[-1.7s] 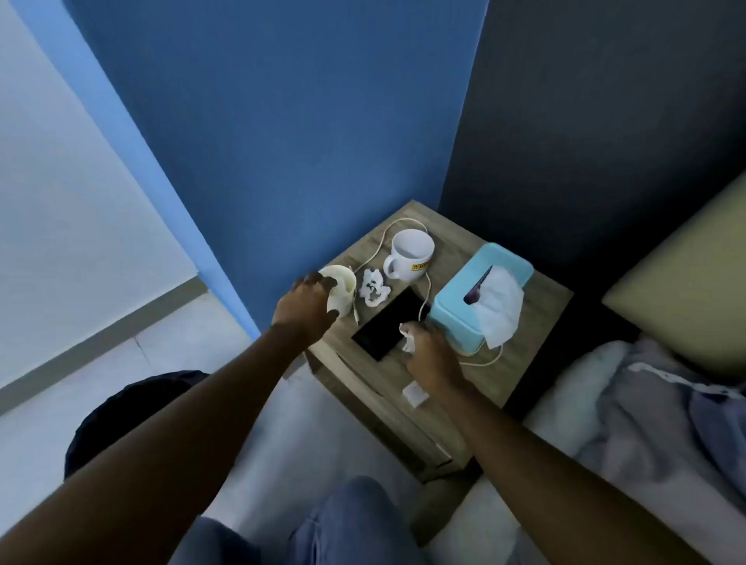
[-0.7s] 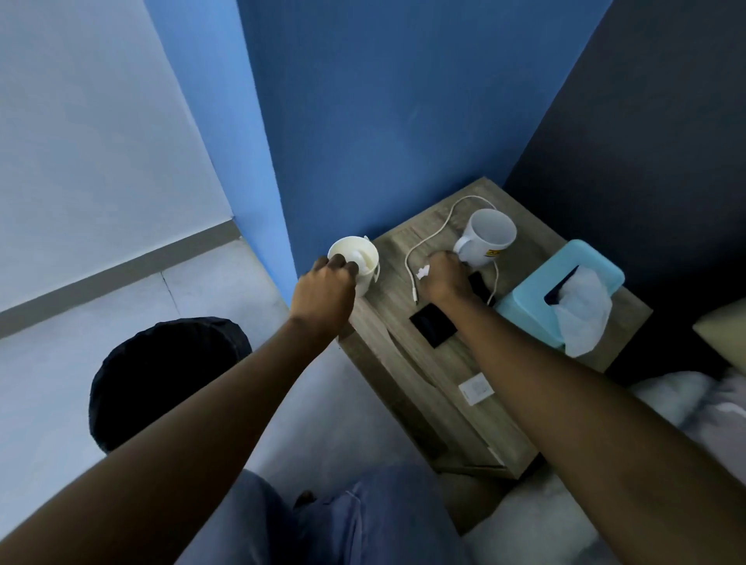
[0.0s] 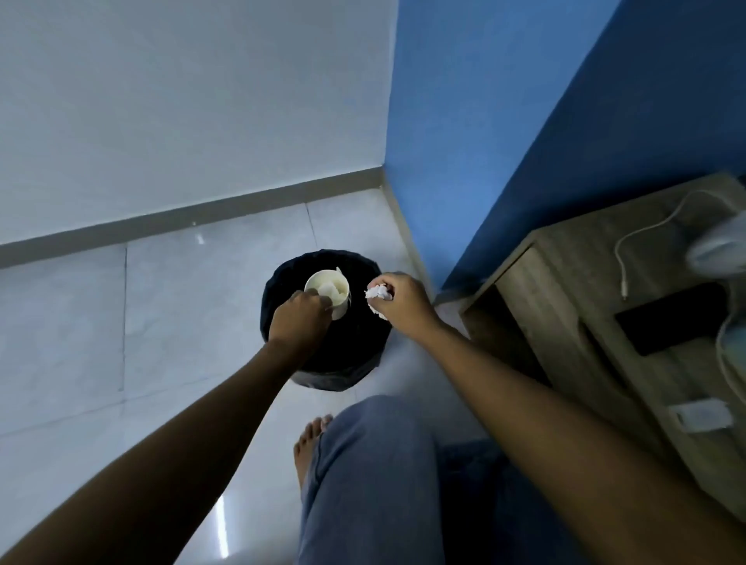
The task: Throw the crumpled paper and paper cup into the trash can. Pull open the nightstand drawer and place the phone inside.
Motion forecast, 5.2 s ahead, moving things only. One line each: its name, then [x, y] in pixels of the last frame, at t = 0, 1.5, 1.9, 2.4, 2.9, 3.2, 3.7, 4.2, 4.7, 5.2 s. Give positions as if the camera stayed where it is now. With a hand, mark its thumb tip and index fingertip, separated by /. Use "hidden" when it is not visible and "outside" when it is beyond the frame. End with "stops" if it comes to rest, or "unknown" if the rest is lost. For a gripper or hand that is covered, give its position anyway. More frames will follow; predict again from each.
paper cup: [328, 292] hidden [343, 347] stops
wooden nightstand drawer: [577, 350] [585, 366] [553, 367] [527, 400] [530, 407] stops
black phone: [673, 318] [673, 318] [673, 318] [673, 318] [673, 318] [672, 321] [670, 323] [640, 331] [620, 323] [495, 357]
left hand: [324, 311]/[323, 309] [557, 320]/[551, 290] [523, 329]/[518, 292] [465, 331]/[446, 294] [466, 336]/[442, 291] [462, 330]/[439, 282] [464, 332]/[443, 281] [464, 331]/[446, 280] [465, 324]/[447, 278] [465, 320]/[446, 279]
right hand: [372, 306]/[372, 298] [568, 369]/[588, 346] [546, 371]/[543, 368] [479, 432]/[472, 422] [645, 360]/[632, 323] [666, 341]/[645, 295] [654, 340]/[632, 315] [623, 349]/[616, 300] [580, 326]/[596, 304] [465, 350]/[482, 334]

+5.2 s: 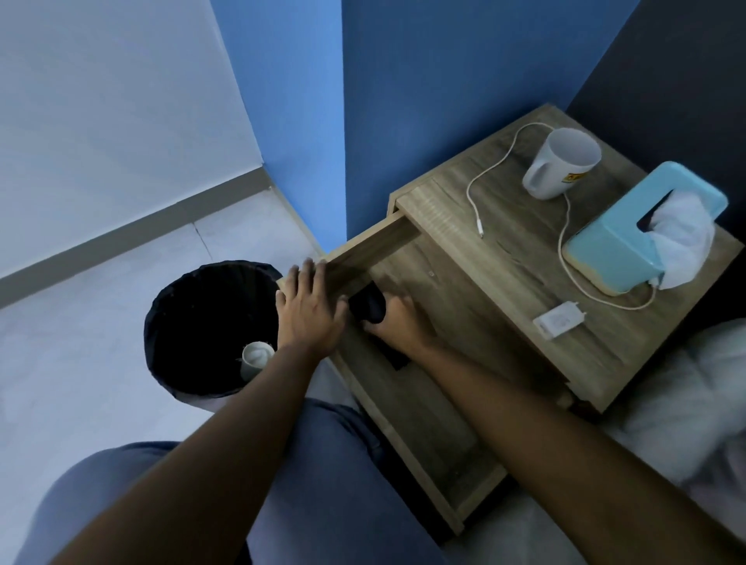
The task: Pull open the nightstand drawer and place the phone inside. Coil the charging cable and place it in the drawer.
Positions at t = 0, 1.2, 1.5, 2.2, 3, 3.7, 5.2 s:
black phone: [379, 322] [359, 352] [415, 365] [415, 365] [415, 365] [415, 365] hidden
white charging cable: [568, 210] [568, 210] [568, 210] [576, 208] [653, 176] [619, 7] hidden
left hand: [344, 295]/[318, 260] [348, 292]/[322, 262] [429, 303]/[417, 260] [538, 310]/[534, 288] outside outside unknown
right hand: [359, 324]/[376, 304] [377, 356]/[376, 338] [463, 314]/[457, 306] [601, 308]/[598, 295] [669, 241]/[661, 235] outside unknown

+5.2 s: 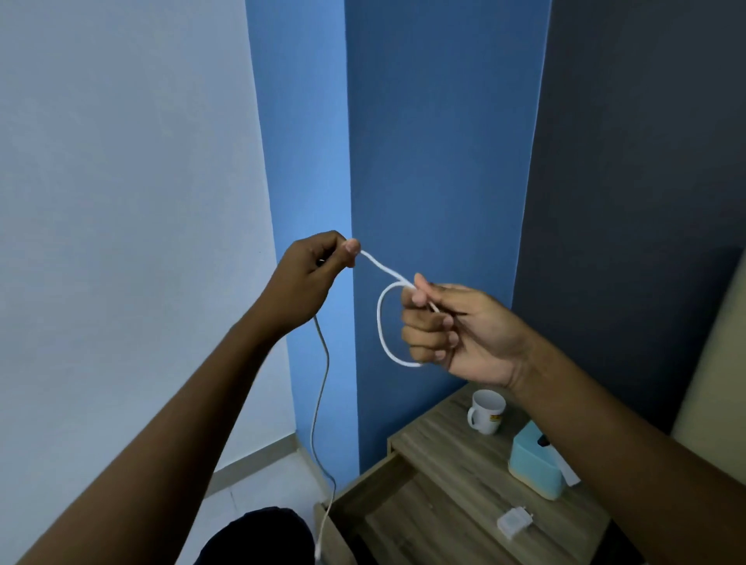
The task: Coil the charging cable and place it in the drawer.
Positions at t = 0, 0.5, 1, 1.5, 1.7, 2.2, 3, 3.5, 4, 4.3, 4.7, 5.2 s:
white charging cable: [382, 280] [432, 287] [401, 247] [442, 226] [426, 221] [394, 268] [408, 283] [403, 284] [387, 277] [388, 272] [393, 271] [388, 286]
left hand: [355, 241]/[349, 273] [416, 304]/[389, 331] [372, 222]/[358, 242] [382, 263]/[370, 291] [408, 259]/[384, 282] [355, 208]/[346, 251] [377, 250]/[370, 267] [373, 231]/[388, 252] [368, 234]/[375, 250] [368, 232]/[376, 250] [376, 284]/[383, 265] [368, 280]/[383, 280]
right hand: [415, 271]/[419, 295] [435, 159]/[424, 190] [418, 228]/[419, 267] [511, 94]/[480, 115] [408, 204]/[413, 231] [406, 232]/[418, 267] [393, 254]/[404, 294] [415, 243]/[430, 269] [404, 250]/[396, 260] [406, 245]/[395, 253] [409, 244]/[397, 248] [409, 265]/[401, 252]

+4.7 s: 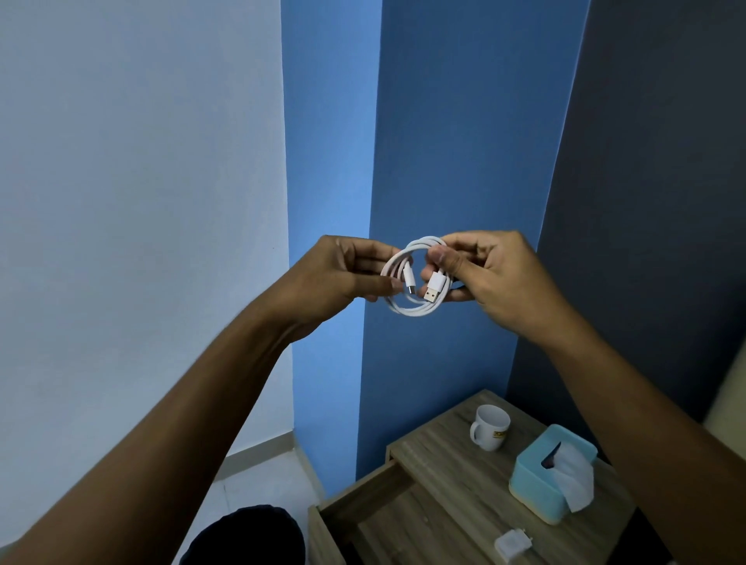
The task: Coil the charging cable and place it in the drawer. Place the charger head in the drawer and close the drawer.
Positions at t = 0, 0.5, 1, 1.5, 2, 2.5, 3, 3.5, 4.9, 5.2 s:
wooden nightstand drawer: [394, 524] [394, 524] [394, 524] [394, 524] [394, 524] [394, 524] [394, 524] [394, 524] [422, 536] [440, 531]
white charging cable: [416, 277] [410, 293] [412, 344] [420, 416] outside outside outside stops
white charger head: [513, 544] [513, 544] [513, 544] [513, 544] [513, 544] [513, 544] [513, 544] [509, 546] outside hidden
left hand: [397, 289]/[405, 270] [389, 284]/[404, 285] [398, 330]/[405, 342] [403, 403]/[403, 410] [370, 515]/[360, 491] [371, 516]/[360, 490] [370, 519]/[360, 492] [371, 518]/[359, 493] [382, 501]/[370, 474] [417, 475]/[403, 452]
right hand: [435, 251]/[422, 254] [433, 272]/[424, 259] [431, 327]/[416, 318] [434, 412]/[427, 411] outside outside outside [515, 564]/[500, 525] outside outside

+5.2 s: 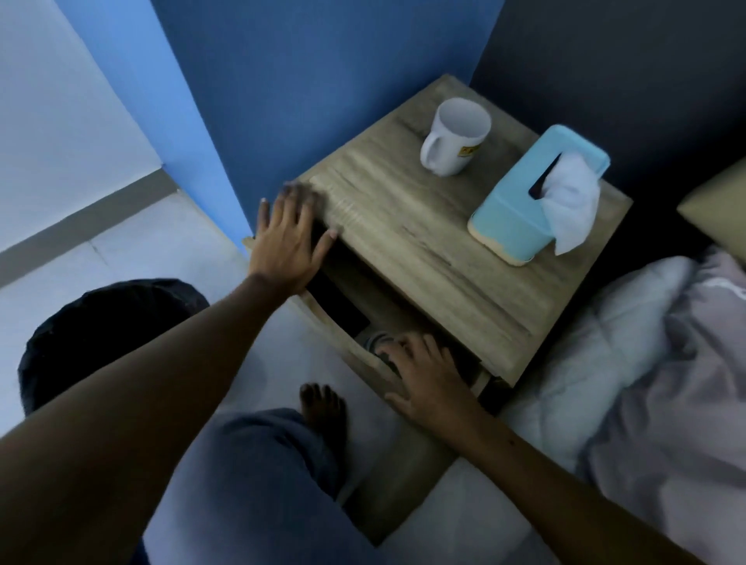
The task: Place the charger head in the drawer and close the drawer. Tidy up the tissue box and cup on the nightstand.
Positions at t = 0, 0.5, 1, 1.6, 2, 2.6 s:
wooden nightstand drawer: [371, 315] [387, 299] stops
light blue tissue box: [537, 195] [537, 195] [545, 184] [548, 201] [556, 177] [562, 172]
left hand: [335, 230]/[311, 196] [426, 235]/[419, 210] [439, 226]/[432, 197] [438, 226]/[430, 197] [438, 227]/[430, 198] [433, 221]/[428, 199]
right hand: [381, 397]/[379, 348] [432, 333]/[438, 302] [490, 208]/[517, 191] [558, 235]/[586, 187] [556, 200]/[571, 175] [485, 242]/[509, 223]

